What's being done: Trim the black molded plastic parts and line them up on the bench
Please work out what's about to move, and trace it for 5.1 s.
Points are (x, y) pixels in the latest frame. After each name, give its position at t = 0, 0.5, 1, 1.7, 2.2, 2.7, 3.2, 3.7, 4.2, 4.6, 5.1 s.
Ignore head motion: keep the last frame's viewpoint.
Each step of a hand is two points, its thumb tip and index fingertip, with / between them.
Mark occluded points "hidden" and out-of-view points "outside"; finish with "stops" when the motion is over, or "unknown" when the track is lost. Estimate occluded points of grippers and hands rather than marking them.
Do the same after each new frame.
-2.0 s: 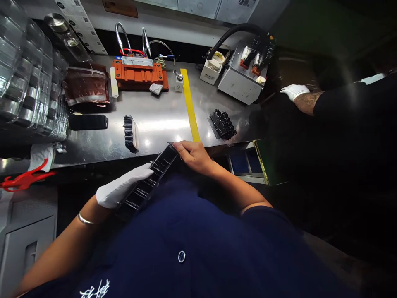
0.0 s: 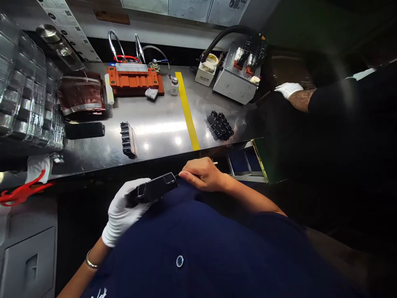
long black molded plastic part: hidden hidden (150, 184) (151, 190) (151, 186) (151, 186) (156, 182) (160, 152) (151, 157) (158, 162) (157, 164)
slim metal trimming knife: (179, 175) (180, 178) (176, 179) (170, 182) (170, 179) (171, 178) (178, 180) (190, 149) (185, 150) (182, 155) (179, 160)
right hand: (180, 175)/(187, 181) (179, 180)/(188, 184) (174, 196)/(185, 181) (171, 193)/(182, 184) (167, 203)/(176, 180) (165, 201)/(178, 178) (174, 193)/(190, 181) (179, 153)/(189, 161) (187, 149)/(176, 158) (182, 158)/(183, 160) (184, 163)/(183, 165)

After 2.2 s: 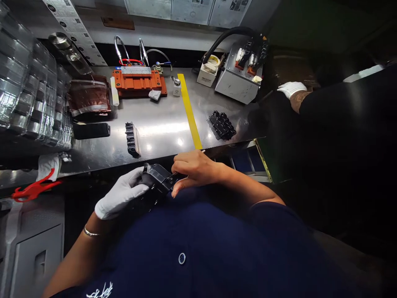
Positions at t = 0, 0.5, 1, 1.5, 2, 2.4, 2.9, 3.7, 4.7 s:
long black molded plastic part: (155, 182) (155, 181) (160, 178) (164, 150) (155, 155) (162, 160) (161, 161) (157, 158) (155, 159)
slim metal trimming knife: (174, 175) (174, 174) (182, 176) (193, 146) (188, 147) (185, 153) (183, 157) (183, 176) (181, 167)
left hand: (148, 184)/(154, 169) (152, 181)/(159, 168) (156, 178)/(159, 165) (151, 152)/(138, 143) (159, 155)/(163, 148) (166, 158)/(169, 151) (165, 159)/(169, 154) (165, 169)/(168, 157) (164, 162)/(169, 158)
right hand: (171, 197)/(179, 176) (169, 195)/(182, 174) (178, 187)/(193, 177) (182, 151)/(192, 159) (190, 147)/(180, 155) (185, 155)/(186, 157) (187, 159)/(186, 162) (181, 197)/(189, 183) (175, 177)/(187, 171)

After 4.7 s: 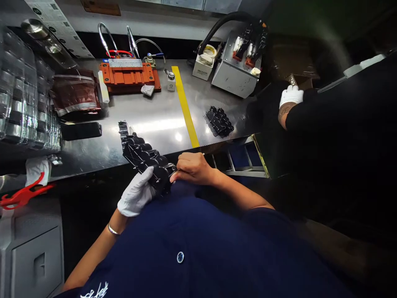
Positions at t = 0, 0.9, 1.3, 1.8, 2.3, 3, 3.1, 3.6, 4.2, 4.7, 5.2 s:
long black molded plastic part: (148, 162) (146, 162) (113, 182) (113, 188) (102, 199) (104, 201) (105, 201) (122, 201) (130, 202) (107, 190) (120, 191)
slim metal trimming knife: (176, 170) (190, 150) (160, 161) (136, 179) (151, 185) (137, 193) (137, 192) (147, 174) (154, 203) (120, 185) (125, 183)
left hand: (157, 165)/(163, 160) (139, 177)/(141, 172) (128, 185)/(124, 169) (117, 192)/(108, 182) (110, 216)/(115, 191) (111, 207)/(115, 190) (112, 204)/(115, 187) (115, 202)/(110, 194) (118, 199)/(121, 189) (98, 198)/(89, 187) (103, 196)/(101, 188)
right hand: (169, 182)/(183, 173) (173, 158)/(170, 145) (144, 169)/(148, 173) (132, 181)/(140, 182) (127, 234)/(143, 204) (124, 215)/(147, 191) (122, 213)/(145, 190) (127, 191)/(144, 183) (147, 209)/(164, 199) (118, 184)/(122, 189) (125, 190)/(131, 192)

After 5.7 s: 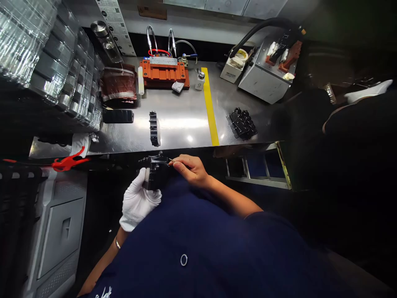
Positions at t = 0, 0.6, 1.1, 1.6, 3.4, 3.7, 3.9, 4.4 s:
long black molded plastic part: (156, 171) (153, 170) (151, 170) (153, 173) (120, 177) (118, 179) (118, 179) (133, 174)
slim metal trimming knife: (170, 162) (176, 164) (176, 164) (182, 147) (168, 170) (169, 171) (171, 172) (180, 151)
left hand: (141, 171)/(144, 162) (146, 175)/(146, 165) (146, 174)/(147, 165) (149, 179)/(151, 170) (152, 182)/(150, 173) (153, 178)/(141, 163) (156, 179)/(136, 161) (155, 175)/(152, 171)
right hand: (175, 164)/(170, 168) (176, 168)/(171, 170) (176, 166)/(170, 168) (180, 151)/(175, 157) (168, 174)/(181, 175) (168, 174)/(182, 175) (170, 174)/(184, 175) (176, 155)/(181, 158)

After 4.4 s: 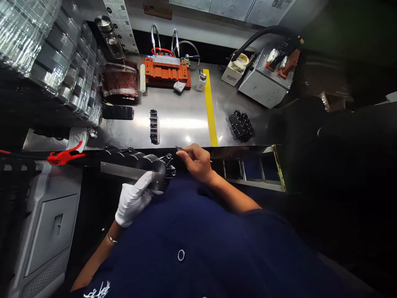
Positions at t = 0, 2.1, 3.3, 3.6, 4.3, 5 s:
long black molded plastic part: (133, 170) (147, 159) (159, 185) (159, 186) (161, 187) (161, 182)
slim metal trimming knife: (181, 149) (188, 163) (170, 168) (172, 172) (174, 170) (169, 167)
left hand: (155, 172)/(152, 168) (151, 161)/(155, 157) (159, 166)/(161, 170) (159, 167)/(162, 172) (162, 167)/(164, 173) (157, 167)/(160, 170)
right hand: (177, 153)/(182, 156) (182, 178)/(180, 168) (176, 171)/(165, 165) (178, 175)/(165, 169) (177, 171)/(166, 169) (170, 165)/(172, 174)

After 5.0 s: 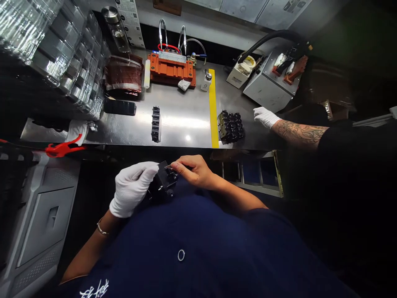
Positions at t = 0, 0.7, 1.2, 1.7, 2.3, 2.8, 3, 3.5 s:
long black molded plastic part: (161, 182) (164, 185) (164, 185) (164, 184) (164, 182) (166, 181) (163, 183) (161, 174)
slim metal trimming knife: (169, 167) (173, 176) (172, 172) (177, 172) (174, 173) (182, 177) (176, 176) (177, 168)
left hand: (158, 167)/(161, 170) (161, 167)/(161, 172) (162, 168)/(162, 173) (162, 168)/(162, 172) (160, 166)/(161, 169) (163, 167)/(164, 173) (161, 167)/(163, 171) (158, 156)/(158, 161)
right hand: (171, 165)/(172, 174) (175, 175)/(181, 182) (176, 173)/(177, 178) (181, 172)/(183, 180) (177, 172)/(179, 177) (183, 183)/(186, 187) (176, 196)/(184, 182) (167, 182)/(182, 173)

